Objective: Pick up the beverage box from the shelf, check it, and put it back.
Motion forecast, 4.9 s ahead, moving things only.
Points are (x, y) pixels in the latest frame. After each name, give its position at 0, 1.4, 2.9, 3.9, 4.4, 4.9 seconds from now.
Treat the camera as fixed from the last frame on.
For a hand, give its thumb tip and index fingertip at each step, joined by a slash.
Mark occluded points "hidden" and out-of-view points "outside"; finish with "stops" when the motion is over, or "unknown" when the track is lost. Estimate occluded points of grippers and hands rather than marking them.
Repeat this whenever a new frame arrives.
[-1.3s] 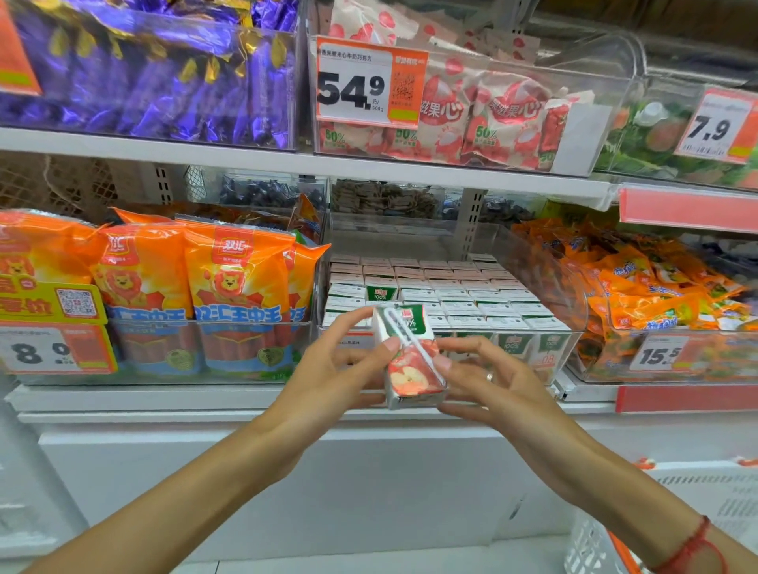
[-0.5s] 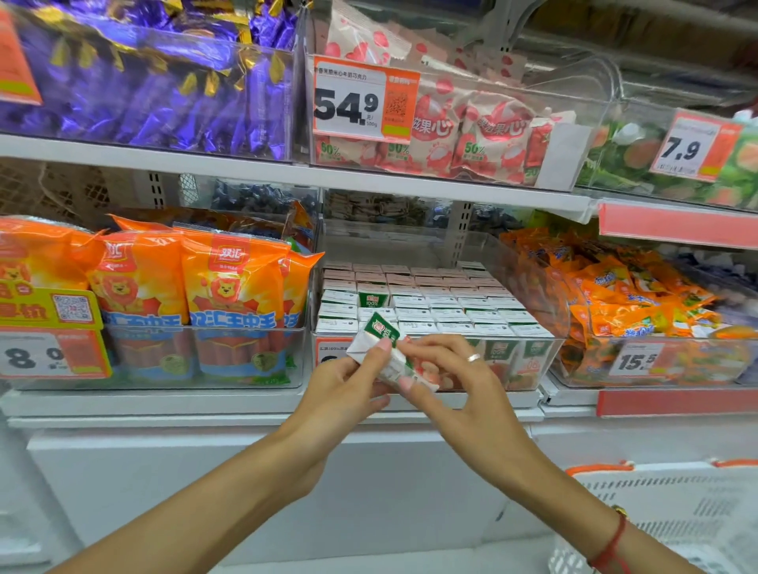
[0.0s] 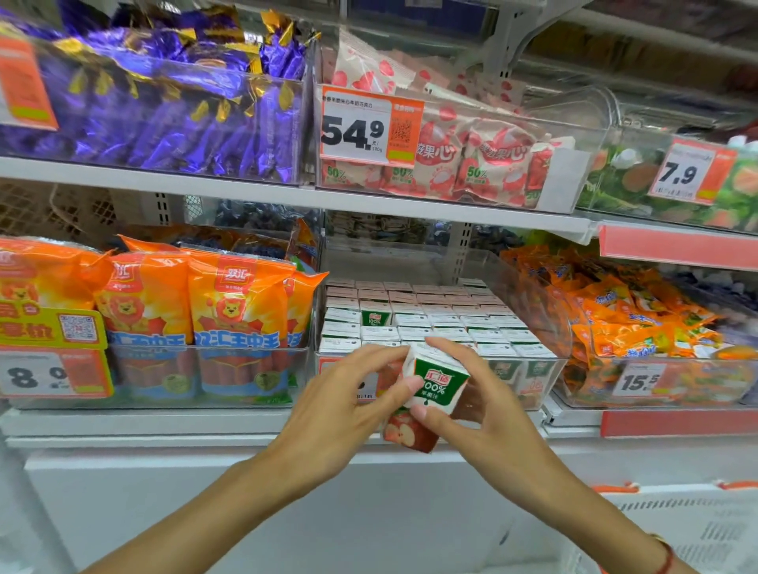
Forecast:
apple juice carton: (424, 396) (378, 295) (377, 319) stops
peach juice carton: (375, 314) hidden (379, 309) (429, 422) (411, 400) (394, 395)
left hand: (418, 375)/(423, 350) (334, 347)/(318, 310) (334, 344)/(322, 308) (415, 405)/(426, 392) (400, 378)/(411, 386) (383, 373)/(389, 375)
right hand: (411, 407)/(423, 335) (386, 300)/(375, 271) (364, 309)/(367, 301) (426, 369)/(436, 356) (423, 380)/(406, 384) (410, 416)/(403, 382)

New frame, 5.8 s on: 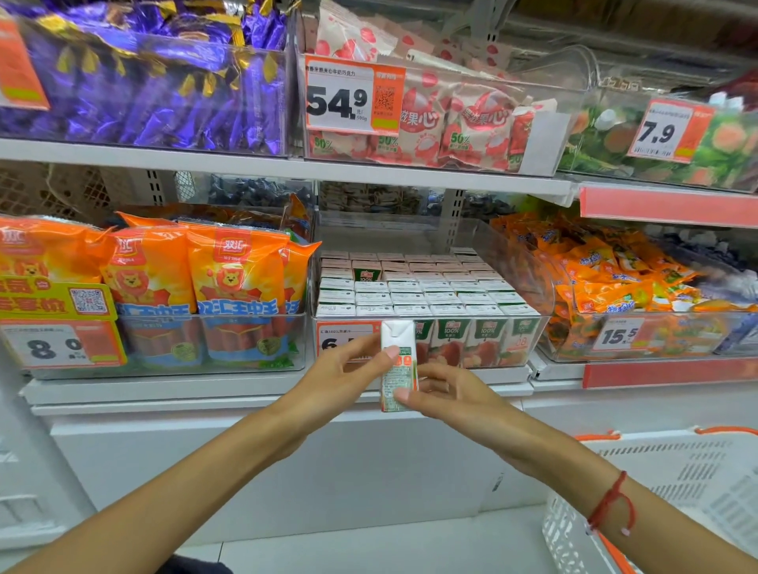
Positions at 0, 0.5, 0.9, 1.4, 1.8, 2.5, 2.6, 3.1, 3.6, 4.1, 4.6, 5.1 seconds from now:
peach juice carton: (399, 365) (391, 348) (399, 349) (377, 355) (388, 346) (406, 340) (408, 342) (396, 343) (399, 377) (394, 377) (404, 337) (407, 327)
left hand: (400, 338)/(404, 326) (377, 335)/(388, 338) (381, 337)/(393, 331) (382, 332)/(383, 341) (382, 329)/(390, 340) (389, 357)/(405, 308) (387, 358)/(404, 309) (390, 335)/(375, 295) (385, 345)/(384, 370) (384, 345)/(390, 388) (398, 365)/(395, 321) (399, 351)/(399, 308)
right hand: (390, 393)/(387, 373) (398, 367)/(409, 353) (402, 374)/(406, 348) (383, 379)/(387, 352) (387, 372)/(402, 355) (430, 331)/(412, 337) (434, 331)/(412, 339) (402, 368)/(405, 310) (416, 350)/(398, 373) (404, 347)/(400, 376) (414, 370)/(414, 328) (408, 350)/(413, 299)

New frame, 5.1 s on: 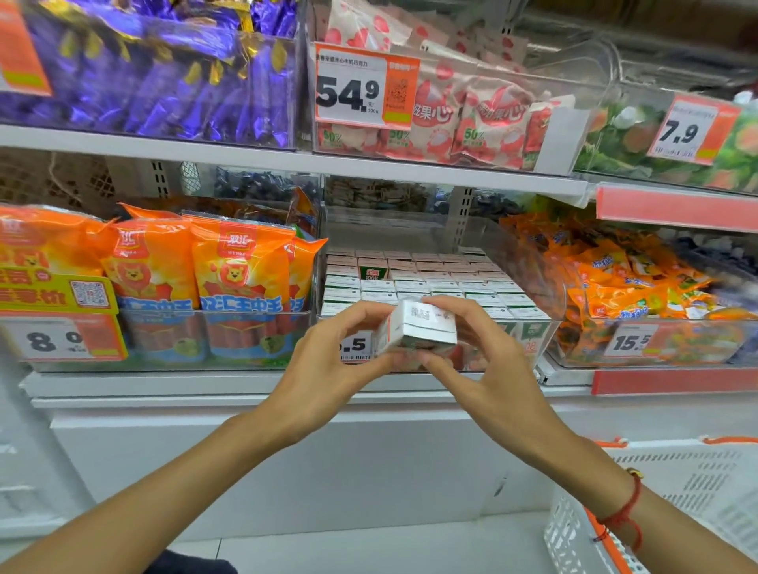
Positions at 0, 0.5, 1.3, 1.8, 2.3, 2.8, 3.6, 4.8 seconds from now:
peach juice carton: (417, 330) (388, 241) (371, 275) stops
apple juice carton: (373, 270) (373, 270) (373, 270) (373, 270) (373, 266) (379, 244) (397, 363) (386, 349)
left hand: (407, 355)/(408, 310) (333, 298)/(315, 254) (324, 296)/(314, 266) (323, 296)/(317, 266) (323, 297)/(317, 266) (326, 299)/(322, 262) (398, 334)/(403, 335) (378, 320)/(385, 332)
right hand: (416, 355)/(423, 302) (394, 252)/(388, 216) (380, 276)/(371, 266) (368, 268)/(363, 260) (370, 268)/(366, 258) (385, 240)/(383, 217) (410, 336)/(401, 339) (399, 364)/(388, 351)

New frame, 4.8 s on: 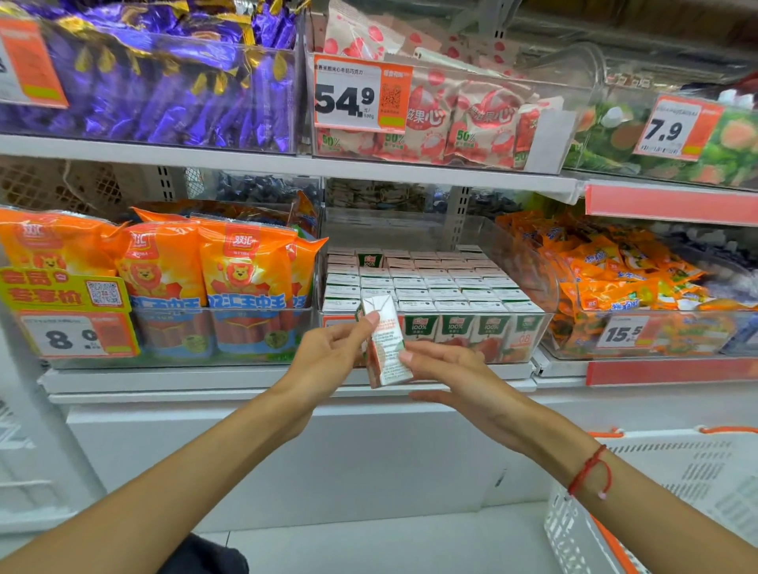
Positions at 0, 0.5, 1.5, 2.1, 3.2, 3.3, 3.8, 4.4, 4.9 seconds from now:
apple juice carton: (384, 341) (395, 348) (390, 340) (383, 342) (386, 321) (383, 318) (406, 326) (391, 325) (411, 324)
left hand: (376, 314)/(383, 326) (392, 334)/(394, 346) (391, 319)/(391, 336) (394, 322)/(408, 333) (382, 314)/(367, 275) (376, 308)/(355, 273) (379, 309)/(391, 342) (386, 326)/(371, 289) (387, 340)/(398, 296)
right hand: (396, 355)/(386, 343) (388, 379)/(407, 339) (375, 380)/(399, 339) (388, 367)/(381, 340) (411, 347)/(405, 305) (408, 344)/(402, 302) (429, 306)/(415, 336) (411, 334)/(407, 312) (410, 343)/(409, 296)

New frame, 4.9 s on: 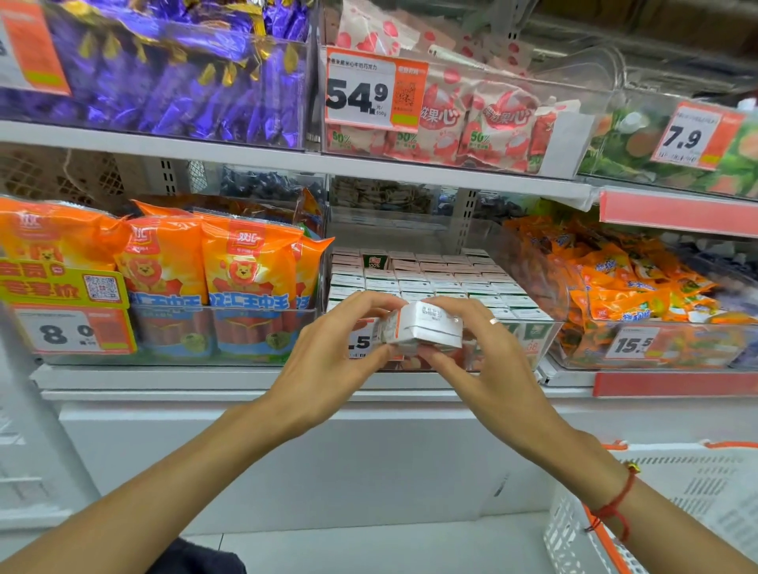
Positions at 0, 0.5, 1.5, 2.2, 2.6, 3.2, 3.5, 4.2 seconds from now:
apple juice carton: (420, 330) (408, 243) (376, 262) stops
apple juice carton: (375, 259) (375, 259) hidden (374, 254) (397, 246) (418, 386) (401, 367) (390, 350)
left hand: (395, 345)/(408, 300) (330, 275)/(314, 245) (324, 282)/(311, 248) (324, 281)/(310, 248) (325, 276)/(315, 247) (426, 372)/(420, 348) (403, 348)/(405, 334) (394, 325)/(394, 325)
right hand: (418, 349)/(419, 300) (406, 262)/(407, 222) (376, 253)/(367, 249) (373, 256)/(371, 250) (405, 233)/(399, 215) (428, 345)/(426, 330) (415, 350)/(403, 348) (385, 370)/(401, 342)

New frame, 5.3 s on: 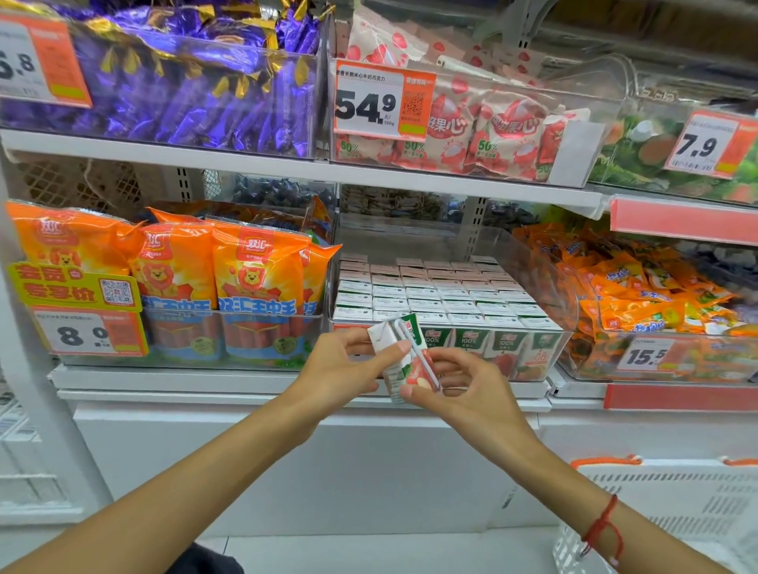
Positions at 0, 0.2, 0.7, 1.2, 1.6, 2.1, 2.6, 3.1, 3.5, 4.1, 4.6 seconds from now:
apple juice carton: (405, 356) (400, 355) (407, 343) (387, 347) (404, 342) (417, 351) (398, 340) (398, 346) (414, 362) (414, 356) (417, 349)
left hand: (407, 337)/(401, 332) (395, 331)/(394, 330) (387, 323)/(395, 329) (397, 327)/(396, 337) (421, 377)/(410, 311) (431, 382)/(426, 314) (409, 323)/(397, 306) (405, 327)/(393, 308) (419, 337)/(413, 367) (417, 334)/(413, 359) (403, 317)/(405, 348)
right hand: (398, 387)/(415, 351) (417, 364)/(414, 350) (412, 357)/(416, 337) (402, 367)/(398, 340) (434, 342)/(415, 341) (446, 339)/(423, 345) (409, 385)/(406, 316) (417, 376)/(410, 328) (432, 333)/(420, 354) (424, 350)/(415, 349) (426, 382)/(418, 332)

